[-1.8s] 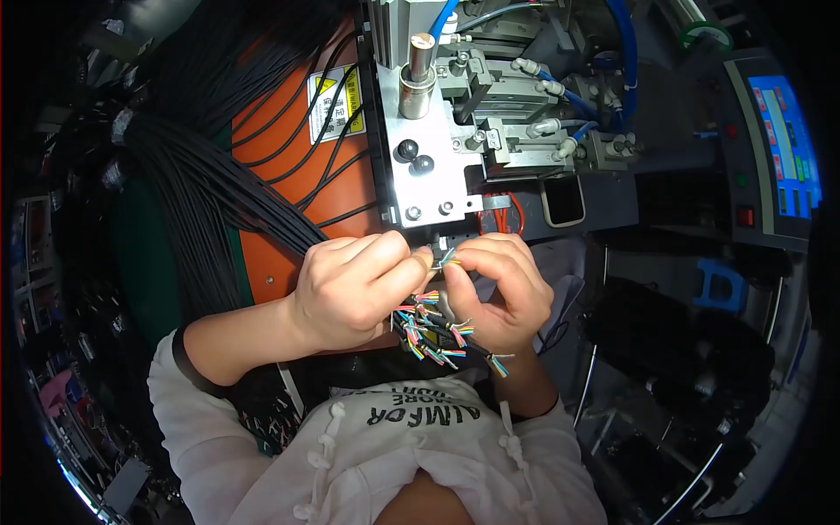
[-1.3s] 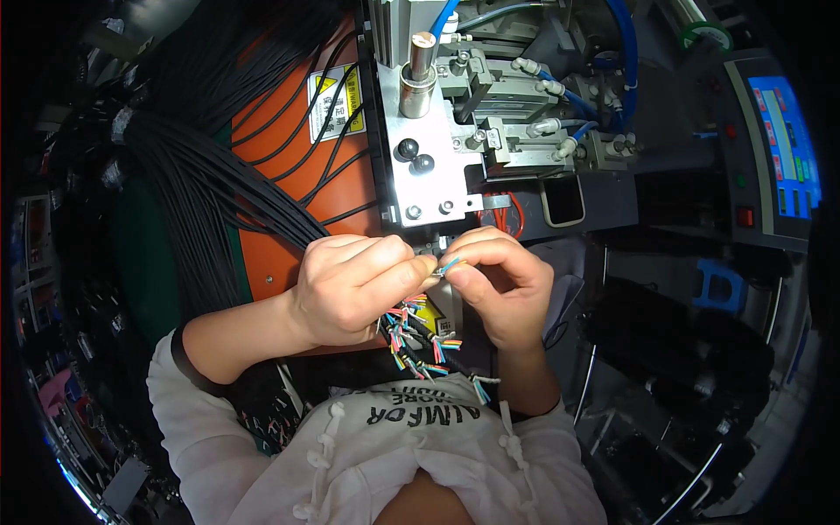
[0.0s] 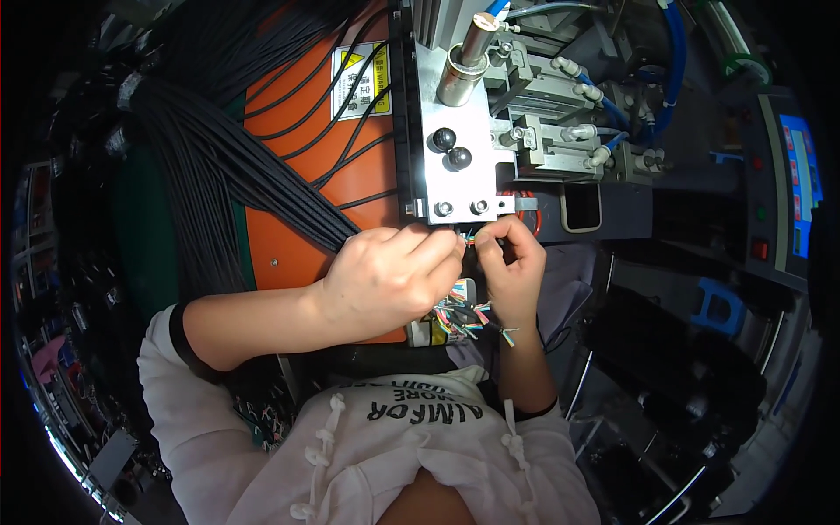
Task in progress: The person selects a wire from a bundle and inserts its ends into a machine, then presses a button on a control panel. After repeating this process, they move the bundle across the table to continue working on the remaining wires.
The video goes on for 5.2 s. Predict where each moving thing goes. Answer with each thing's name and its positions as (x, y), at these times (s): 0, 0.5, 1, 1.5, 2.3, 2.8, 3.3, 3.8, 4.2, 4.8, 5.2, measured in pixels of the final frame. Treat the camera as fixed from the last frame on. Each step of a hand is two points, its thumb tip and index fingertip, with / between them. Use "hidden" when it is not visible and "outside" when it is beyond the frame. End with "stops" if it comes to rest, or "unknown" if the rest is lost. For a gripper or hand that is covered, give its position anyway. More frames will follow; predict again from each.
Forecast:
bundle of black cables: (262, 181) (255, 171) (250, 170) (245, 170) (251, 171) (253, 170) (257, 170) (258, 174) (261, 175) (261, 177) (254, 173)
black cable with colored wire ends: hidden hidden hidden (476, 280) (459, 243) (466, 257) (463, 255) (462, 241) (463, 239) (462, 237) (457, 237)
left hand: (430, 268)/(439, 253) (419, 266)/(446, 240) (393, 265)/(409, 238) (440, 289)/(470, 265) (435, 263)/(441, 250) (423, 262)/(446, 250) (426, 271)/(457, 261) (428, 267)/(454, 246) (433, 266)/(445, 247) (430, 265)/(450, 243) (418, 264)/(433, 247)
right hand: (474, 239)/(481, 240) (473, 233)/(479, 232) (496, 228)/(496, 226) (461, 283)/(474, 275) (463, 245)/(484, 250) (474, 266)/(487, 266) (477, 263)/(480, 264) (477, 240)/(482, 245) (469, 239)/(477, 241) (467, 235)/(476, 241) (470, 228)/(473, 232)

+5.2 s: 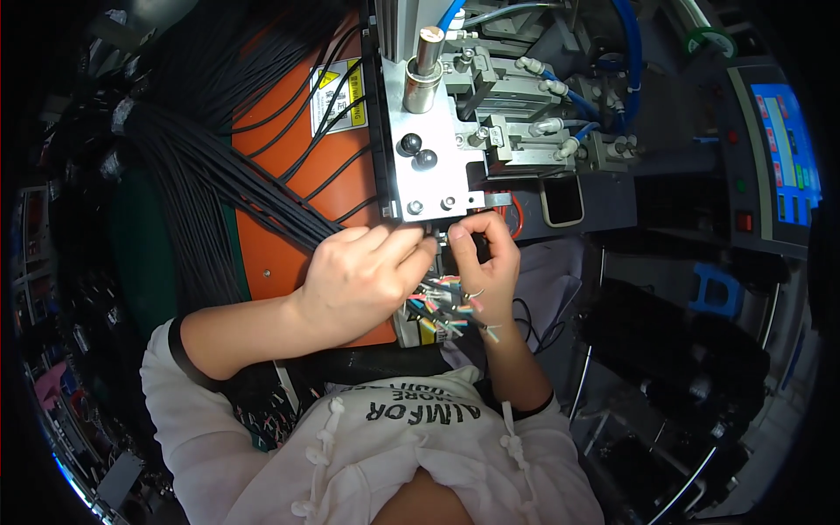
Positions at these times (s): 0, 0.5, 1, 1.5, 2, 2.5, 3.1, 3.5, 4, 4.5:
black cable with colored wire ends: hidden hidden (449, 263) (439, 252) (442, 256) (446, 271) (443, 243) (445, 241) (446, 239) hidden
left hand: (404, 265)/(416, 248) (401, 268)/(414, 246) (422, 273)/(430, 251) (425, 267)/(422, 251) (423, 270)/(423, 252) (415, 276)/(429, 261) (410, 270)/(436, 249) (413, 267)/(435, 243) (409, 267)/(426, 242) (402, 269)/(427, 241)
right hand: (453, 228)/(457, 232) (429, 278)/(439, 271) (447, 275)/(454, 251) (441, 259)/(452, 246) (443, 260)/(454, 251) (456, 272)/(462, 262) (458, 241)/(467, 245) (457, 236)/(464, 242) (473, 223)/(479, 219) (451, 232)/(459, 229)

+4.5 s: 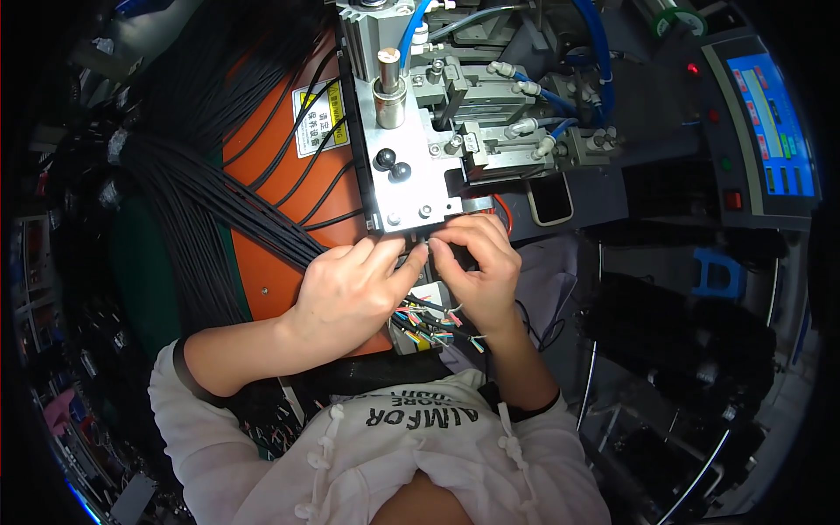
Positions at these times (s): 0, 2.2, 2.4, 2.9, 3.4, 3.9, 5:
bundle of black cables: (240, 207) (225, 205) (226, 202) (217, 189) (227, 195) (226, 208) (229, 212)
left hand: (393, 278)/(414, 250) (363, 281)/(380, 257) (365, 282)/(384, 255) (378, 276)/(381, 269) (396, 277)/(412, 253) (407, 287)/(410, 268) (414, 285)/(401, 273)
right hand: (437, 239)/(444, 235) (649, 120)/(694, 99) (647, 106)/(690, 85) (443, 254)/(440, 241) (425, 283)/(433, 270) (415, 279)/(425, 267) (429, 274)/(432, 263)

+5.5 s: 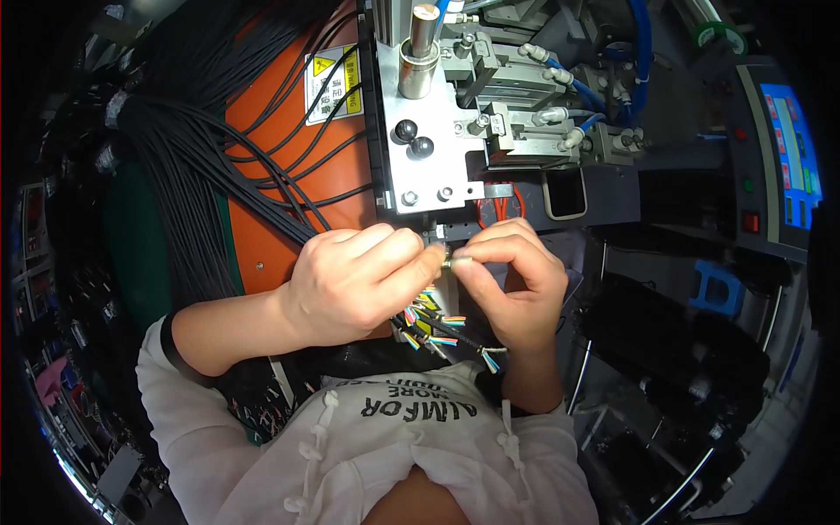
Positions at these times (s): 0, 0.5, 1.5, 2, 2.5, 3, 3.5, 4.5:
bundle of black cables: (234, 184) (241, 190) (242, 192) (248, 193) (248, 197) (250, 200) (237, 191) (228, 174)
black cable with colored wire ends: (446, 262) (445, 238) (447, 230) (447, 232) (447, 232) (453, 232) (446, 231) hidden
left hand: (414, 277)/(434, 249) (411, 271)/(433, 245) (409, 265)/(412, 255) (416, 265)/(432, 241) (414, 263)/(427, 239) (417, 261)/(435, 235) (397, 265)/(416, 234) (413, 283)/(437, 256)
right hand: (453, 268)/(459, 258) (458, 235)/(466, 235) (459, 228)/(465, 230) (457, 234)/(464, 233) (457, 233)/(465, 233) (461, 227)/(466, 226) (456, 224)/(461, 227) (442, 278)/(460, 269)

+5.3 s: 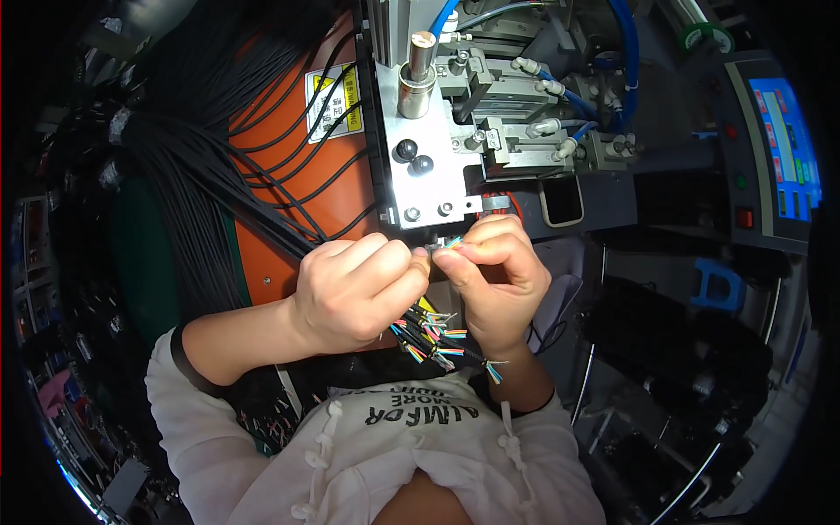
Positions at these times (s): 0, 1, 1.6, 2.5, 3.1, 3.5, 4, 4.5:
black cable with colored wire ends: hidden hidden hidden hidden hidden (457, 282) (440, 250) (449, 265)
left hand: (412, 271)/(418, 263) (409, 277)/(434, 258) (412, 272)/(425, 250) (410, 268)/(425, 247) (381, 267)/(392, 247) (409, 289)/(439, 258) (416, 271)/(418, 253) (409, 279)/(432, 252)
right hand: (432, 258)/(455, 256) (460, 248)/(470, 253) (452, 244)/(458, 246) (451, 240)/(454, 242) (430, 264)/(433, 257) (443, 289)/(457, 278) (427, 263)/(441, 257) (453, 281)/(470, 275)

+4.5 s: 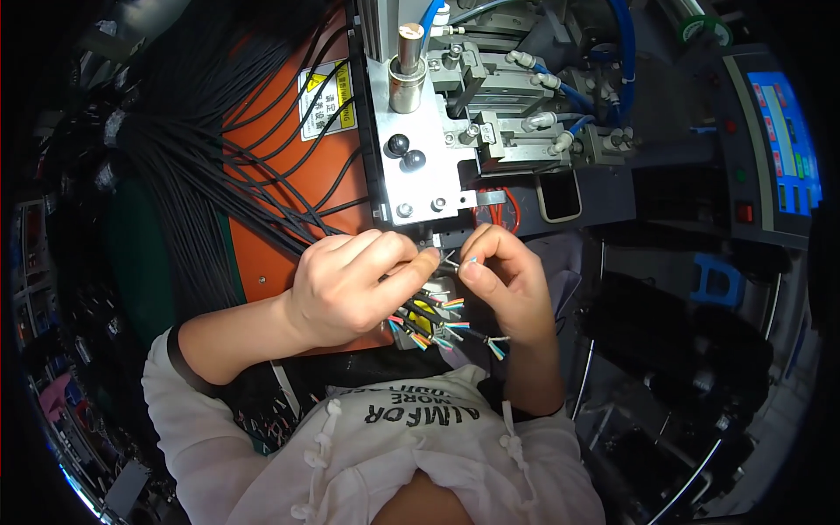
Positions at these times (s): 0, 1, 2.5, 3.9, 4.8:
black cable with colored wire ends: (448, 262) (443, 240) hidden hidden hidden
black cable with colored wire ends: hidden hidden (442, 249) (436, 268) (448, 271)
left hand: (407, 277)/(430, 249) (410, 268)/(421, 247) (420, 270)/(416, 261) (420, 279)/(408, 272) (414, 282)/(430, 260)
right hand: (452, 278)/(469, 272) (451, 240)/(457, 240) (446, 258)/(454, 244) (437, 270)/(448, 258) (456, 273)/(463, 261)

